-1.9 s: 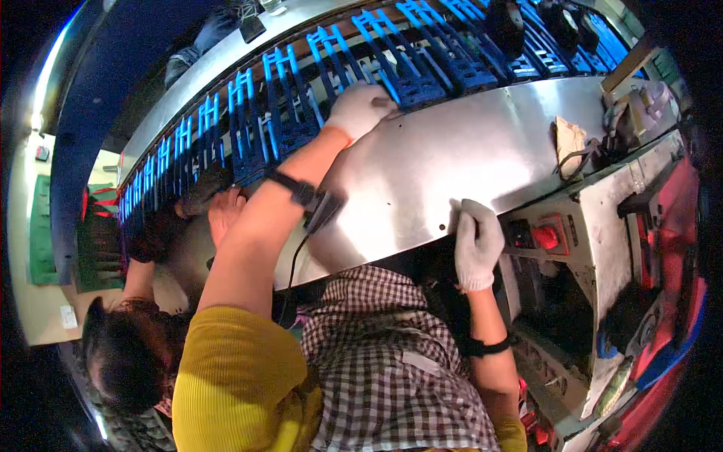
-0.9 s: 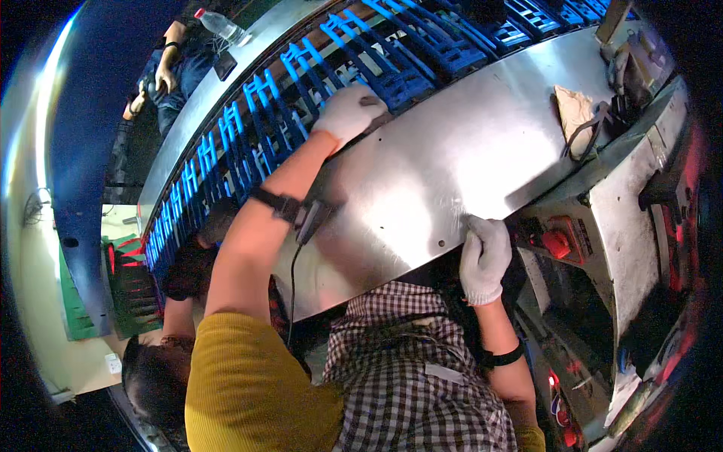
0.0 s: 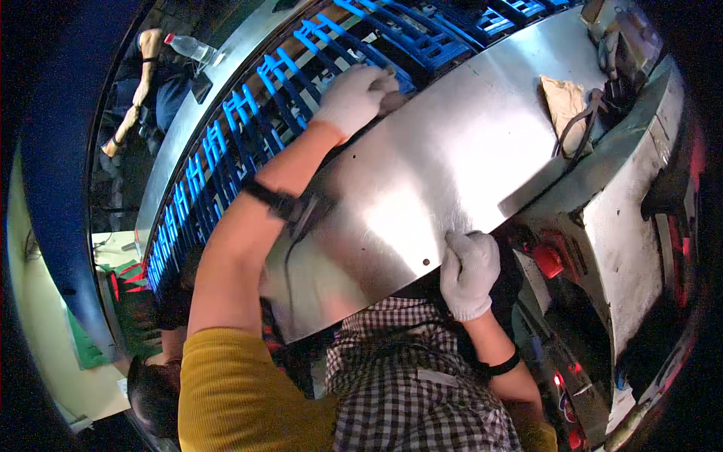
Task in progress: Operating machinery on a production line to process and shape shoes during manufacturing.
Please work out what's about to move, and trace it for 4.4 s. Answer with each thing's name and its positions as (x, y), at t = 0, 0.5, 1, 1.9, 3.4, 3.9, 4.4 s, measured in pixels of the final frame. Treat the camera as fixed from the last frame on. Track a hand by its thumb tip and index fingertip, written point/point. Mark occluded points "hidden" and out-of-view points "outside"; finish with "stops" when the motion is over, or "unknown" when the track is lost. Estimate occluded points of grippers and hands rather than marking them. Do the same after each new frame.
dirty white glove used as a rag: (391, 95) (378, 55) (392, 66) (396, 73) (402, 80) (388, 93) (427, 61)
left hand: (384, 87)/(383, 78) (361, 57)/(382, 47) (381, 83)/(377, 66) (389, 79)/(388, 74) (391, 88)/(391, 85) (373, 100)/(374, 97) (423, 67)/(423, 69)

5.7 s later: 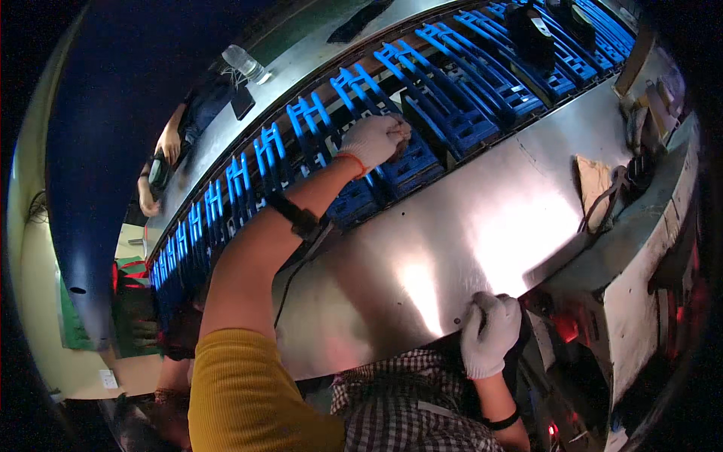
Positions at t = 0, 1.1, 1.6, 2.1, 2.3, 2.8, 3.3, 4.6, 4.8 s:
dirty white glove used as a rag: (400, 133) hidden (363, 123) (378, 135) (384, 140) (339, 135) (287, 131) (323, 140) (327, 137)
left hand: (405, 126)/(402, 127) (352, 110)/(348, 112) (366, 102)/(364, 99) (366, 101)/(359, 100) (392, 134)/(383, 127) (361, 99)/(359, 99) (301, 125)/(294, 124) (335, 142)/(329, 139) (346, 140)/(331, 137)
right hand: (474, 308)/(479, 297) (473, 310)/(477, 299) (481, 325)/(479, 313) (469, 317)/(473, 308) (470, 319)/(473, 309) (469, 320)/(473, 308) (471, 310)/(476, 302) (477, 319)/(480, 307) (481, 315)/(483, 303)

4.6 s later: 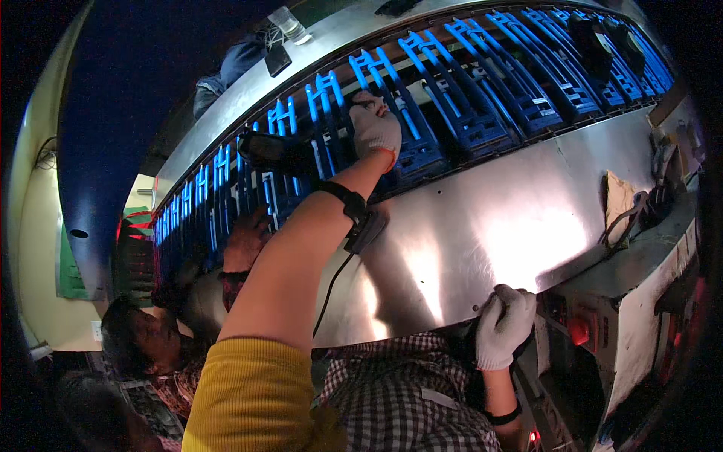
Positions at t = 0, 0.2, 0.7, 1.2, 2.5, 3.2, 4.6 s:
dirty white glove used as a rag: (371, 104) (375, 101) (395, 110) (416, 121) (462, 239) stops
left hand: (384, 108)/(378, 103) (395, 107)/(380, 102) (396, 79)/(390, 76) (418, 116)/(404, 112) (306, 118)/(297, 92) (335, 69)/(306, 56) unknown
right hand: (497, 301)/(502, 290) (501, 298)/(506, 286) (501, 303)/(502, 292) (488, 310)/(493, 292) (522, 322)/(524, 316) unknown

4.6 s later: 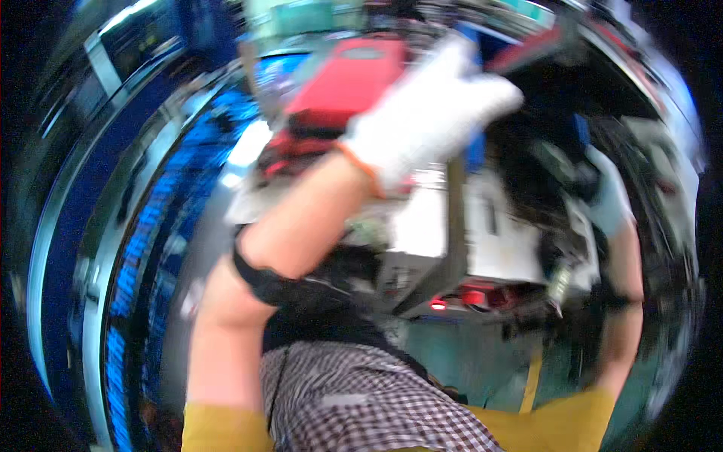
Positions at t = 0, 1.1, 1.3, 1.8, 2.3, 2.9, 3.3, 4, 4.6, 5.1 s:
black leather shoe: (561, 167) (147, 193) (160, 192) (166, 190) stops
black leather shoe: (99, 308) (99, 308) (99, 308) (121, 319) (136, 273) (565, 179) (535, 172) (571, 163) hidden hidden
red press lid with black handle: (554, 51) hidden hidden hidden hidden hidden hidden (604, 89) (544, 153) (529, 137)
black cam latch with tape-wrapped handle: (557, 258) (557, 258) (557, 258) (557, 258) (557, 258) (557, 258) (557, 258) (557, 258) (572, 246) (567, 250)
left hand: (519, 96)/(502, 83) (180, 186)/(174, 186) (170, 195)/(155, 198) (130, 320)/(126, 319) (156, 310)/(170, 270) (414, 135)/(369, 29) (524, 61)/(488, 8) (580, 40)/(577, 35) (516, 202)/(527, 164) (506, 207)/(510, 178)
right hand: (575, 195)/(590, 147) (318, 283)/(331, 250) (319, 266)/(332, 243) (312, 269)/(312, 258) (235, 326)/(231, 260) (599, 185)/(577, 157) (527, 166)/(538, 146) (569, 285)/(579, 262) (555, 290)/(559, 288) (587, 274)/(595, 264)

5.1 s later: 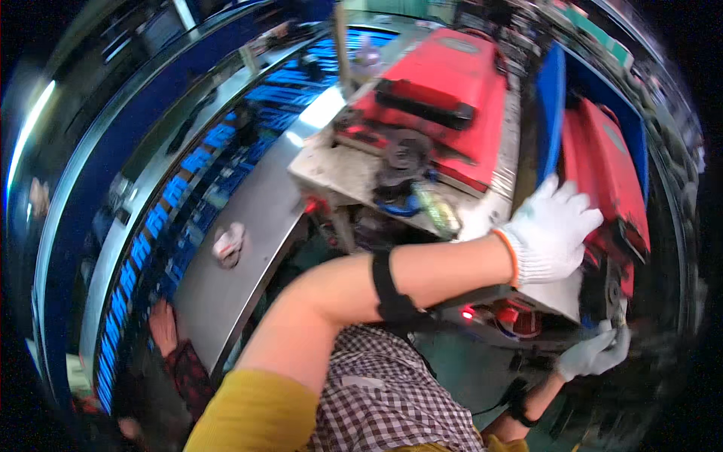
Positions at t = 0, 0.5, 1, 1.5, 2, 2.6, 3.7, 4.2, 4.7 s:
black leather shoe: hidden hidden hidden (441, 101) (494, 109) (285, 143) (249, 114) stops
red press lid with black handle: (604, 175) (583, 179) stops
red press lid with black handle: (435, 99) (433, 86) (431, 87) (470, 12) (354, 15) (354, 15) hidden hidden hidden
black cam latch with tape-wrapped handle: (409, 169) (413, 179) (367, 180) (387, 174) stops
black cam latch with tape-wrapped handle: (608, 299) (591, 304) (591, 304) hidden hidden hidden hidden hidden hidden
left hand: (571, 237)/(581, 210) (452, 129)/(440, 112) (451, 117)/(462, 103) outside (321, 83)/(328, 75) (216, 149)/(238, 131) (218, 210)/(219, 200) (220, 250)/(220, 233) (224, 271)/(222, 248)
right hand: (617, 330)/(626, 323) (451, 190)/(438, 173) (379, 210)/(378, 189) (442, 104)/(469, 83) (496, 137)/(511, 94) (272, 186)/(278, 121) (336, 269)/(329, 255) (319, 282)/(312, 270) (230, 249)/(231, 236)

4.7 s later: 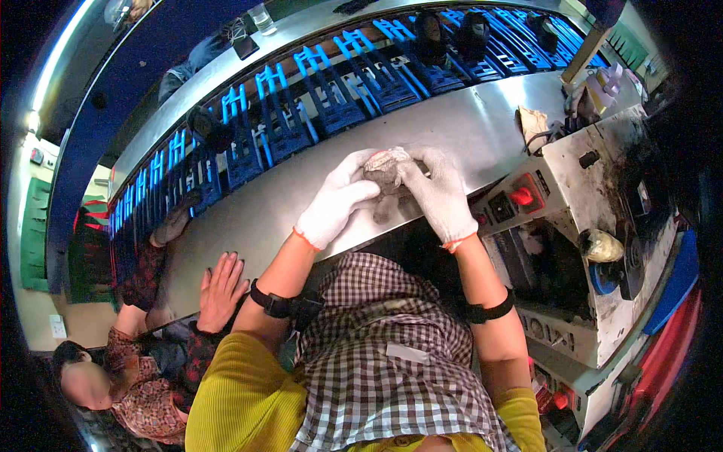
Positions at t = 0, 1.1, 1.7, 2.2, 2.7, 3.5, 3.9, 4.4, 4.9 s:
dirty white glove used as a rag: (386, 169) (373, 180) (405, 165) (355, 91) (352, 96) (383, 106) (418, 81) (435, 89) (430, 91)
left hand: (375, 186)/(383, 154) (362, 160)/(355, 160) (400, 180)/(393, 163) (352, 90)/(350, 88) (348, 97)/(347, 94) (382, 101)/(387, 100) (412, 78)/(411, 79) (428, 86)/(425, 84) (421, 93)/(421, 89)
right hand: (401, 167)/(405, 150) (385, 210)/(394, 198) (408, 182)/(418, 164) (459, 262)/(462, 245) (476, 258)/(476, 245) (484, 263)/(484, 258) (478, 264)/(478, 257) (469, 264)/(469, 256) (479, 268)/(478, 263)

